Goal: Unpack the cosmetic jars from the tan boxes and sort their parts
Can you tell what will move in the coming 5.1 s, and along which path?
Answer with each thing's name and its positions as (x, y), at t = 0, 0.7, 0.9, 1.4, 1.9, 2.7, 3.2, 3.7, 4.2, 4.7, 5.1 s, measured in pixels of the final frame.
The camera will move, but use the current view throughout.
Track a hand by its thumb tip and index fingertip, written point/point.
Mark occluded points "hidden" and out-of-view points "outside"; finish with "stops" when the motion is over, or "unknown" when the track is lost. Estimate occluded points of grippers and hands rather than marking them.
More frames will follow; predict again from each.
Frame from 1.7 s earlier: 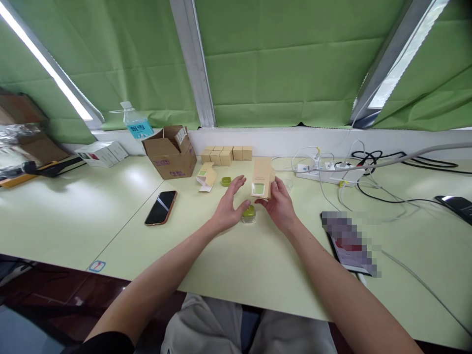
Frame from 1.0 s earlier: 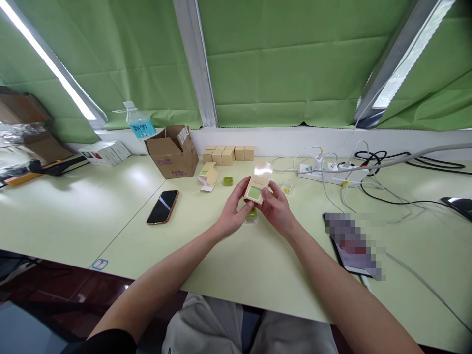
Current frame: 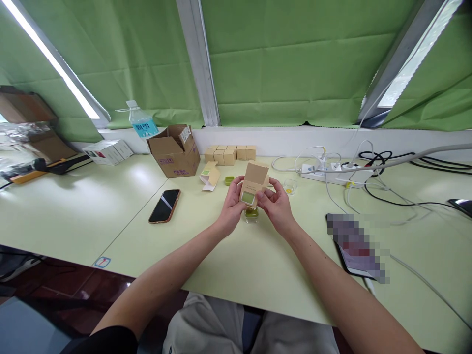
tan box with green label: (252, 189) (251, 189) (256, 183) (251, 189) (258, 184) (263, 183) (261, 182) (262, 184) (261, 189) (255, 188) (240, 175)
left hand: (249, 207)/(246, 179) (251, 207)/(245, 178) (252, 209)/(248, 180) (254, 206)/(245, 178) (256, 209)/(250, 181) (243, 193)/(247, 187) (254, 197)/(252, 201) (249, 189)/(243, 185) (252, 189)/(245, 196) (249, 188)/(244, 195) (229, 172)/(226, 180)
right hand: (258, 191)/(263, 181) (257, 190)/(259, 181) (261, 186)/(260, 181) (256, 190)/(258, 182) (266, 182)/(262, 184) (272, 177)/(260, 178) (266, 182)/(260, 180) (263, 185)/(263, 177) (259, 188)/(261, 185) (260, 188)/(261, 192) (262, 185)/(259, 187)

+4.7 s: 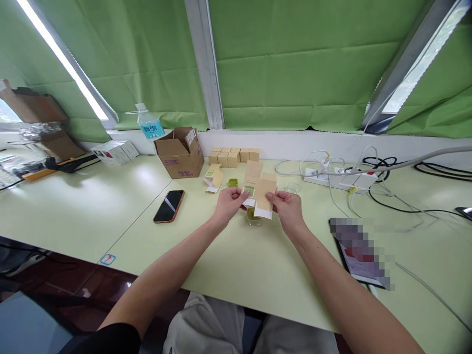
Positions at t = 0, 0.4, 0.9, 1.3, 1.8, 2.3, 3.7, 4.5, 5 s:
tan box with green label: (260, 191) (244, 177) (214, 174) (212, 185) (213, 185) (204, 181) stops
green jar lid: (252, 212) (252, 212) (252, 212) (252, 212) (252, 212) (252, 212) (252, 212) (256, 212) (244, 195)
clear plastic jar: (254, 221) (254, 221) (254, 221) (254, 221) (254, 221) (254, 221) (254, 221) (256, 220) (264, 203)
left hand: (253, 190)/(247, 198) (233, 174)/(230, 183) (208, 174)/(207, 174) (207, 184)/(206, 183) (210, 184)/(209, 175) (218, 185)/(212, 178) (236, 190)/(239, 188) (254, 208)/(258, 210) (240, 188)/(240, 190)
right hand: (263, 191)/(265, 195) (266, 187)/(263, 190) (272, 185)/(267, 189) (271, 185)/(266, 190) (270, 186)/(266, 190) (272, 185)/(266, 190) (277, 185)/(272, 191) (252, 224)/(252, 209) (262, 209)/(264, 198)

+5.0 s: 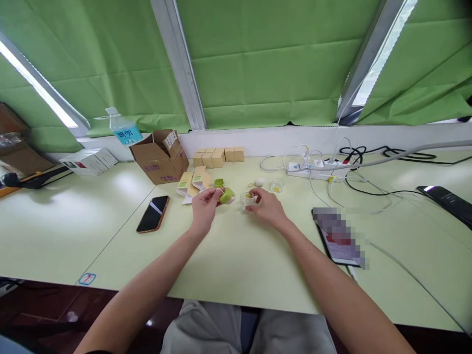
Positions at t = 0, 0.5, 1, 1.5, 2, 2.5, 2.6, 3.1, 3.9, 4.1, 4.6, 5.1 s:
green jar lid: (226, 196) (228, 198) (230, 199) (232, 200) (228, 203) (232, 198) stops
clear plastic jar: (249, 201) (278, 189) (278, 184) (275, 182) stops
small pale pink item: hidden hidden hidden hidden (233, 204) (235, 203) (236, 202) (234, 202) (246, 191) (258, 185) stops
left hand: (224, 189)/(224, 190) (226, 191)/(226, 192) (229, 191)/(229, 193) (230, 192)/(230, 194) (229, 197)/(227, 204) (237, 199)/(236, 192) (239, 201)/(239, 193) (234, 199)/(238, 201) (239, 197)/(238, 198) (240, 199)/(236, 195) stops
right hand: (249, 207)/(250, 196) (279, 196)/(280, 185) (278, 192)/(280, 178) (274, 189)/(276, 173) (238, 208)/(228, 201) (239, 205)/(232, 199) (238, 205)/(232, 196) (236, 206)/(230, 199) (246, 193)/(245, 188) (258, 189)/(256, 183) (265, 190)/(259, 190) (264, 189)/(260, 187)

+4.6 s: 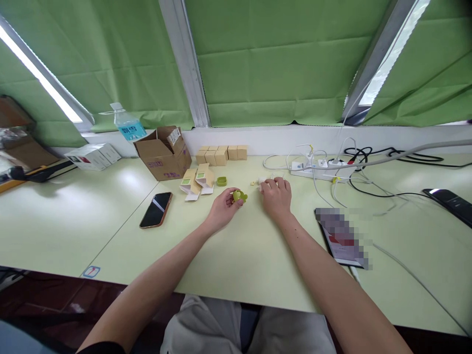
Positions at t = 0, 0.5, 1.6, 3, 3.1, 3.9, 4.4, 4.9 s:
green jar lid: (240, 196) (238, 196) (239, 200) (239, 197) (239, 197) (223, 189) stops
tiny yellow accessory: hidden hidden hidden (245, 197) (246, 197) (256, 188) (255, 188) (259, 190)
left hand: (245, 199)/(240, 193) (244, 201)/(239, 190) (247, 208)/(246, 195) (243, 205)/(244, 193) (243, 205)/(244, 194) (225, 194)/(226, 184) (226, 195)/(226, 188) (218, 191)/(224, 192)
right hand: (268, 189)/(262, 189) (268, 188)/(263, 185) (246, 198)/(243, 201) (248, 196)/(245, 198) (247, 198)/(244, 197) (261, 188)/(258, 190) (260, 190)/(257, 192) (267, 191)/(264, 191)

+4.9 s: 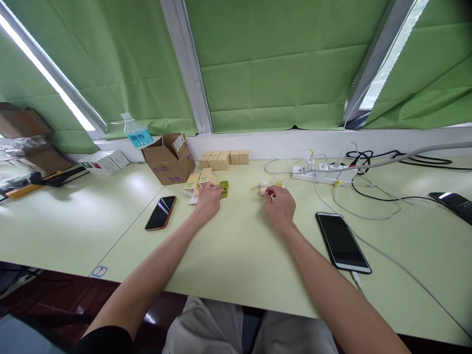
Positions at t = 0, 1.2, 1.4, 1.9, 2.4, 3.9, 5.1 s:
tan box with green label: (223, 162) (223, 162) (223, 162) (223, 162) (225, 161) (241, 209) (252, 205)
left hand: (220, 195)/(226, 195) (234, 196)/(239, 199) (229, 183)/(233, 185) (223, 168)/(221, 153) (224, 171)/(227, 160) (236, 216)/(242, 199) (238, 207)/(240, 197)
right hand: (267, 194)/(265, 194) (259, 210)/(257, 211) (248, 217)/(249, 219) (247, 218)/(247, 219) (247, 218)/(247, 219) (252, 214)/(242, 202) (251, 212)/(251, 197)

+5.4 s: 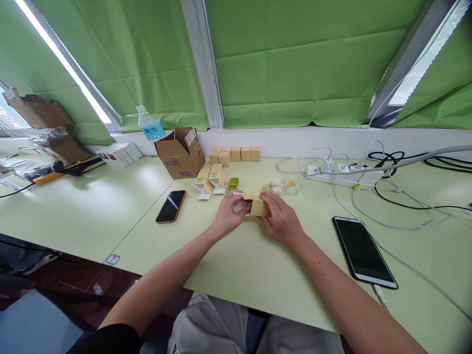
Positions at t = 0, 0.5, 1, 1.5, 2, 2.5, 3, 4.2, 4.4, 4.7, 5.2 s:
tan box with green label: (258, 206) (265, 202) (274, 189) (267, 190) (263, 188) (263, 189) (256, 192) (268, 186) (272, 185) (272, 184) (267, 187)
clear jar with green lid: hidden (246, 195) (251, 215) (254, 223) stops
left hand: (249, 208)/(251, 204) (240, 190)/(234, 195) (253, 209)/(250, 211) (256, 207)/(254, 183) (259, 203)/(255, 182) (260, 206)/(256, 184) (254, 216)/(248, 185) (261, 199)/(254, 190) (259, 208)/(261, 194) (258, 208)/(263, 198) (262, 207)/(262, 207)
right hand: (262, 213)/(258, 196) (264, 208)/(266, 191) (270, 198)/(283, 189) (276, 188)/(269, 188) (270, 194)/(265, 185) (267, 197)/(264, 188) (258, 203)/(261, 187) (275, 186)/(266, 185) (277, 184)/(266, 184) (281, 182)/(270, 183) (272, 187)/(267, 186)

